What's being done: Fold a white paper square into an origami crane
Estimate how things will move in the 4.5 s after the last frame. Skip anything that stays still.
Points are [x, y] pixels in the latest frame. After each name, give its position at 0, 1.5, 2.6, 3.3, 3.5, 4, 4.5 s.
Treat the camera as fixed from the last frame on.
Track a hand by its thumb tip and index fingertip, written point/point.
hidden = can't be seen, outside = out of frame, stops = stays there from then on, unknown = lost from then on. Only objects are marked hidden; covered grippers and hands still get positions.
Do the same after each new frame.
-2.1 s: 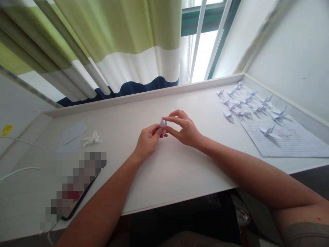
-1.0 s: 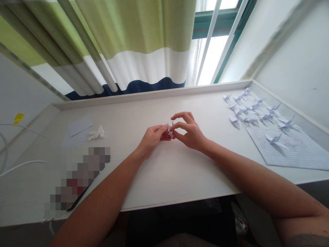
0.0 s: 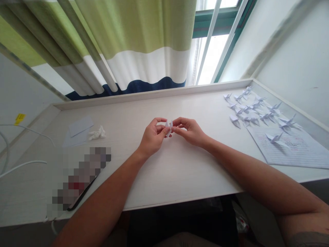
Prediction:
left hand: [175, 126]/[167, 122] [177, 130]/[175, 137] [177, 132]/[175, 138] [179, 132]/[175, 134] [176, 128]/[174, 130] [179, 131]/[177, 133] [176, 129]/[176, 132]
right hand: [170, 129]/[171, 128] [174, 128]/[174, 129] [172, 130]/[175, 133] [172, 128]/[176, 132] [173, 125]/[175, 129] [172, 128]/[174, 131] [175, 124]/[175, 126]

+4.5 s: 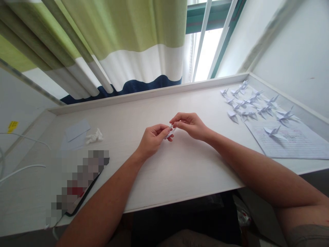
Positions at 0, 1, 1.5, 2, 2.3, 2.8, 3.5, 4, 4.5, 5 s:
small white origami crane: [170, 131] [169, 125] [169, 130] [170, 133] [170, 134] [168, 132] [166, 128] stops
left hand: [173, 128]/[173, 132] [170, 125]/[169, 126] [173, 127]/[173, 129] [173, 130]/[174, 134] [173, 132]/[173, 136] [172, 127]/[172, 130] [171, 124]/[170, 127] stops
right hand: [172, 123]/[172, 125] [170, 122]/[171, 122] [171, 126]/[170, 126] [173, 129]/[171, 131] [174, 130]/[171, 131] [173, 128]/[174, 130] [172, 126]/[171, 130] [172, 126]/[171, 129] [171, 127]/[169, 129] [169, 126]/[171, 128]

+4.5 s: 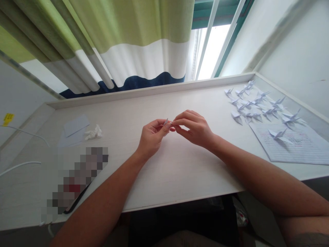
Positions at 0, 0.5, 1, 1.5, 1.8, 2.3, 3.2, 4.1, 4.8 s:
left hand: [175, 123]/[173, 124] [174, 123]/[171, 124] [174, 126]/[172, 125] [172, 124]/[171, 128] [172, 125]/[172, 127] [174, 127]/[172, 127] [174, 126]/[171, 129] [172, 122]/[169, 125] [167, 119]/[166, 126]
right hand: [173, 126]/[171, 128] [171, 125]/[173, 127] [170, 127]/[173, 127] [170, 128]/[172, 128] [173, 126]/[172, 127] [175, 126]/[176, 129] [174, 128]/[175, 131] [170, 128]/[170, 128] [165, 130]/[170, 132]

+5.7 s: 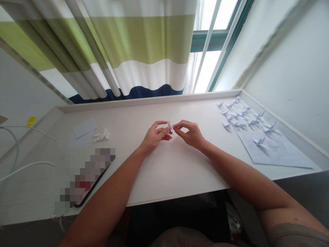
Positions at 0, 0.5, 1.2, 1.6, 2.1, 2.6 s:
small white origami crane: [170, 128] [168, 131] [243, 137] [239, 116] [223, 110] [225, 115]
left hand: [171, 127]/[168, 124] [167, 130]/[170, 127] [235, 137]/[228, 130] [232, 116]/[225, 112] [219, 112]/[216, 107] [156, 121]/[155, 118]
right hand: [174, 128]/[173, 130] [175, 130]/[172, 125] [238, 137]/[235, 136] [234, 117]/[230, 116] [223, 112]/[221, 112] [164, 118]/[157, 112]

